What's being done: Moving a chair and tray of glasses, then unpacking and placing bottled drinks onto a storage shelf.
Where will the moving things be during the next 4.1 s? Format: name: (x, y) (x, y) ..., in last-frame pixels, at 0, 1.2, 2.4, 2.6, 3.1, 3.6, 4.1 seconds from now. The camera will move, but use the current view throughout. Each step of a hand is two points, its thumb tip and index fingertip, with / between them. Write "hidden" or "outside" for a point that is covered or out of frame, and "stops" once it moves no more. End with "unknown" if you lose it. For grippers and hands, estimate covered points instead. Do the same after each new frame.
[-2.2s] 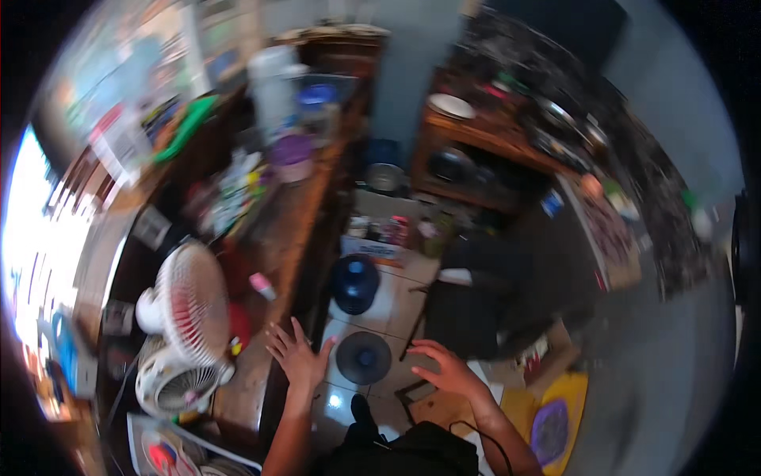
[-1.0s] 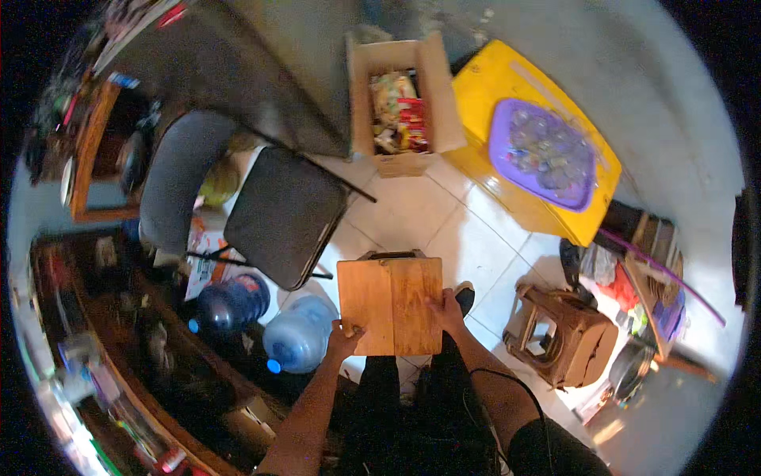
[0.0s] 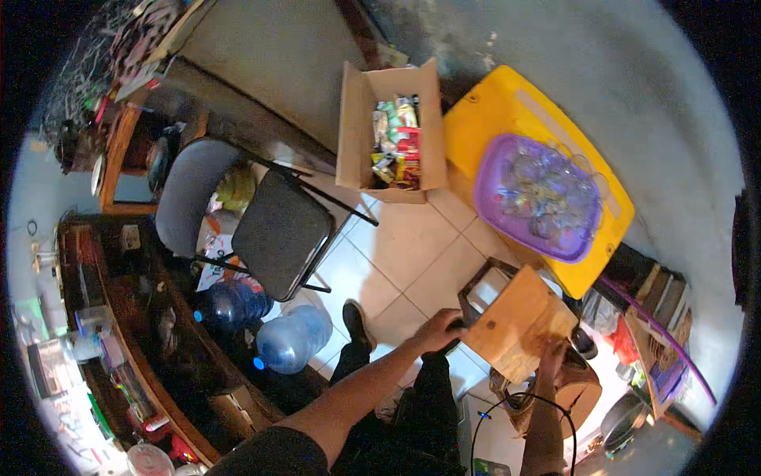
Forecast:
wooden-top stool: (520, 325) (532, 336) stops
black folding chair: (262, 226) (300, 257) (401, 352) (405, 344) (431, 386) (428, 415) (386, 400)
left hand: (464, 332)/(459, 310) (201, 269)/(180, 256) (288, 283)/(291, 263) (288, 273)/(286, 256) (346, 389)/(339, 365) (362, 399)/(365, 360) (329, 298)/(333, 275)
right hand: (547, 341)/(561, 334) (371, 291)/(389, 294) (439, 363)/(448, 365) (446, 354)/(451, 352) (488, 396)/(497, 397) (460, 451)/(464, 448) (447, 389)/(446, 387)

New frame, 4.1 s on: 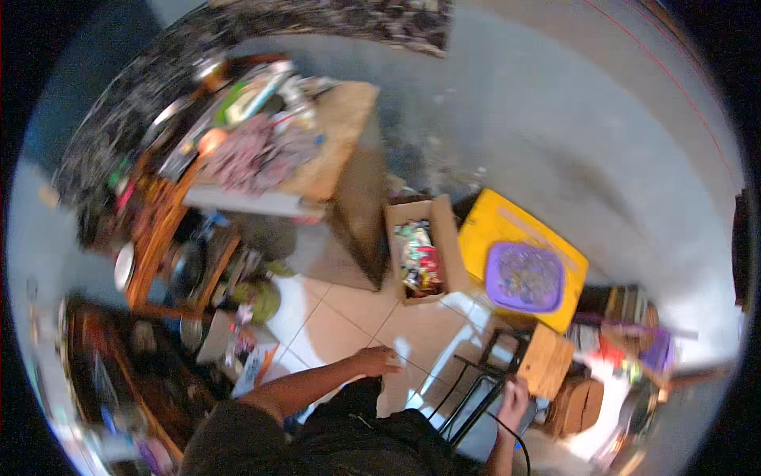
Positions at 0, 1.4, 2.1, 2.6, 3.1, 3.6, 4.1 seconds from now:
wooden cutting board: hidden (107, 237) (121, 232) (126, 231) (97, 232) (101, 234) (107, 223)
left hand: (401, 373)/(392, 360) (194, 338)/(194, 336) (153, 302)/(155, 303) (145, 283)/(147, 284) (147, 287)/(148, 289) (155, 298)/(156, 299) (159, 299)/(161, 300)
right hand: (508, 385)/(506, 386) (187, 278)/(189, 270) (152, 221)/(152, 210) (161, 215)/(157, 207) (109, 222)/(104, 211) (100, 231)/(98, 214) (110, 218)/(112, 209)

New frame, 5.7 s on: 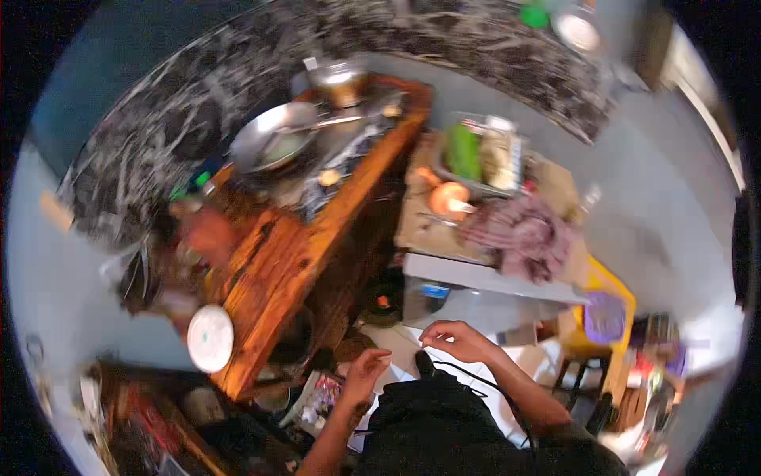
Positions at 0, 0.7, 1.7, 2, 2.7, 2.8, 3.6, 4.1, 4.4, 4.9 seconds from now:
purple tray of glasses: (604, 317) (604, 317) (604, 317) (604, 317) (590, 329) (590, 326) (609, 319) (622, 324) (618, 335) (604, 382)
left hand: (388, 360)/(388, 352) (540, 361)/(539, 356) (587, 326)/(582, 328) (582, 315)/(576, 316) (567, 319)/(558, 321) (566, 316)/(558, 318) (581, 302)/(572, 298) (597, 307)/(589, 306) (591, 326)/(582, 329) (555, 417)/(546, 420)
right hand: (428, 339)/(425, 338) (592, 364)/(585, 374) (650, 350)/(640, 350) (639, 339)/(635, 341) (617, 331)/(613, 336) (617, 330)/(613, 335) (638, 330)/(636, 335) (655, 331)/(652, 338) (656, 332)/(652, 338) (656, 344)/(653, 352)

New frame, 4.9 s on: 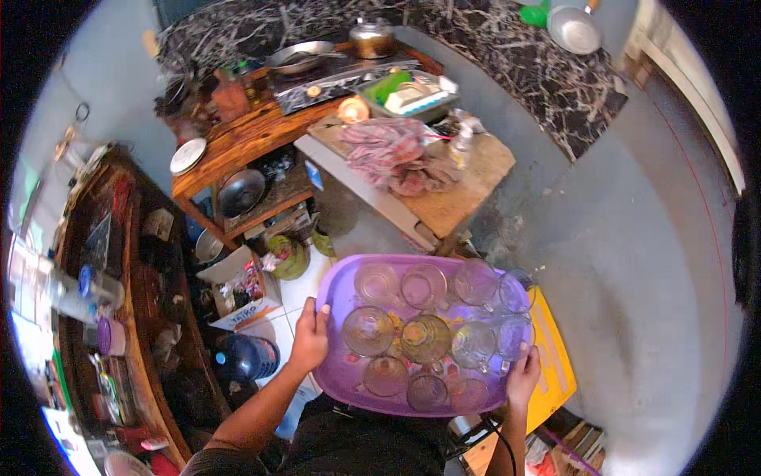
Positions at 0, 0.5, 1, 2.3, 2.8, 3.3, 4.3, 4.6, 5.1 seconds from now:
purple tray of glasses: (422, 336) (296, 285) (229, 227) (245, 160) (242, 156) (242, 148) (232, 131) (220, 131) (220, 131)
left hand: (324, 306)/(321, 309) (218, 280)/(221, 281) (173, 239)/(176, 240) (202, 178)/(204, 186) (200, 181)/(201, 186) (202, 185)/(202, 186) (199, 177)/(200, 181) (204, 183)/(200, 188) (189, 277)/(188, 279)
right hand: (524, 346)/(520, 358) (419, 287)/(419, 296) (327, 206)/(335, 221) (307, 138)/(312, 148) (306, 137)/(312, 147) (304, 138)/(304, 148) (285, 136)/(290, 143) (275, 135)/(280, 144) (183, 182)/(190, 192)

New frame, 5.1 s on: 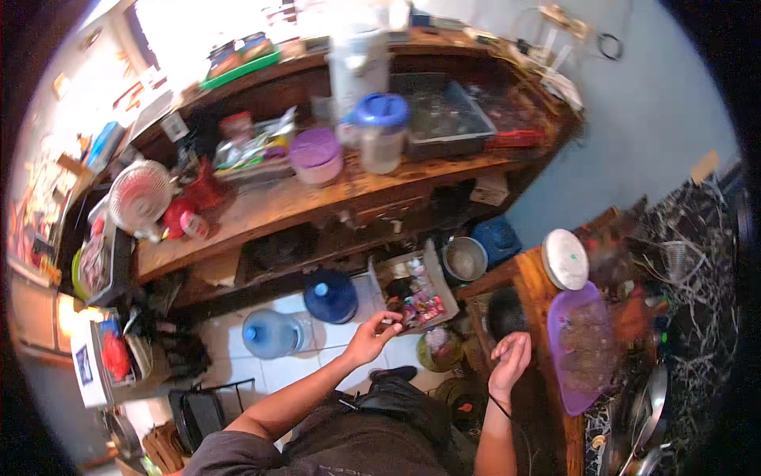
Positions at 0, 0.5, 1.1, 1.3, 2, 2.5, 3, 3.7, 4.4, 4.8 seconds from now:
red cutlery holder: (204, 184) (204, 184) (204, 184) (204, 184) (202, 186) (209, 192) (264, 180) (283, 172) (277, 161) (277, 161)
small pink-capped bottle: (195, 225) (195, 225) (195, 225) (195, 225) (195, 237) (204, 236) (244, 218) (270, 186) (230, 252) (215, 267)
left hand: (398, 328)/(398, 319) (213, 355)/(215, 349) (205, 272)/(200, 268) (211, 232)/(204, 231) (201, 239)/(197, 235) (206, 240)/(203, 235) (243, 218)/(241, 208) (265, 189)/(265, 176) (229, 247)/(228, 237) (209, 264)/(206, 254)
right hand: (524, 336)/(509, 343) (294, 297)/(289, 304) (234, 165)/(239, 165) (213, 140)/(219, 134) (200, 196)/(210, 153) (214, 209)/(222, 159) (275, 200)/(289, 159) (277, 198)/(305, 175) (297, 221)/(307, 204) (279, 258)/(284, 241)

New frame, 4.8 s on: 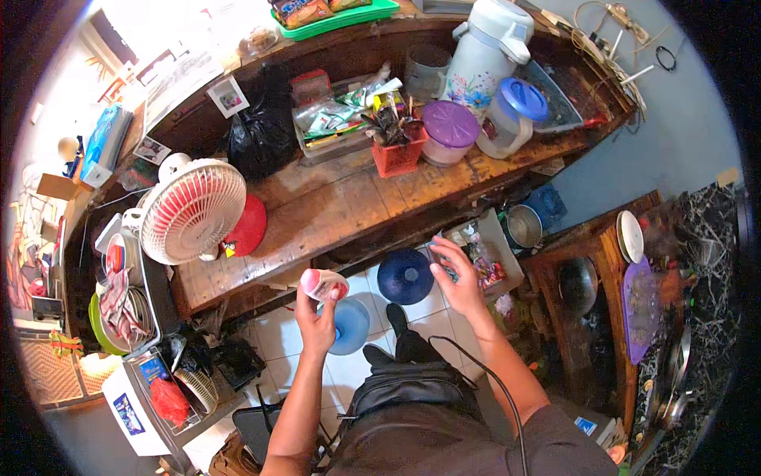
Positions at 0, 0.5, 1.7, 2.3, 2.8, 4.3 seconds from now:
small pink-capped bottle: (321, 284) (379, 262) (488, 229) (501, 212) hidden hidden
black plastic bag: (258, 133) (258, 133) (258, 133) (258, 133) (257, 126) (287, 189)
left hand: (336, 289)/(323, 275) (404, 271)/(391, 257) (508, 230)/(502, 216) (424, 262)/(417, 262) (278, 145)/(240, 146) (310, 230)/(299, 214)
right hand: (433, 267)/(434, 246) (465, 254)/(470, 234) (494, 268)/(498, 250) (486, 245)/(491, 234) (474, 245)/(474, 229) (329, 214)/(318, 206)

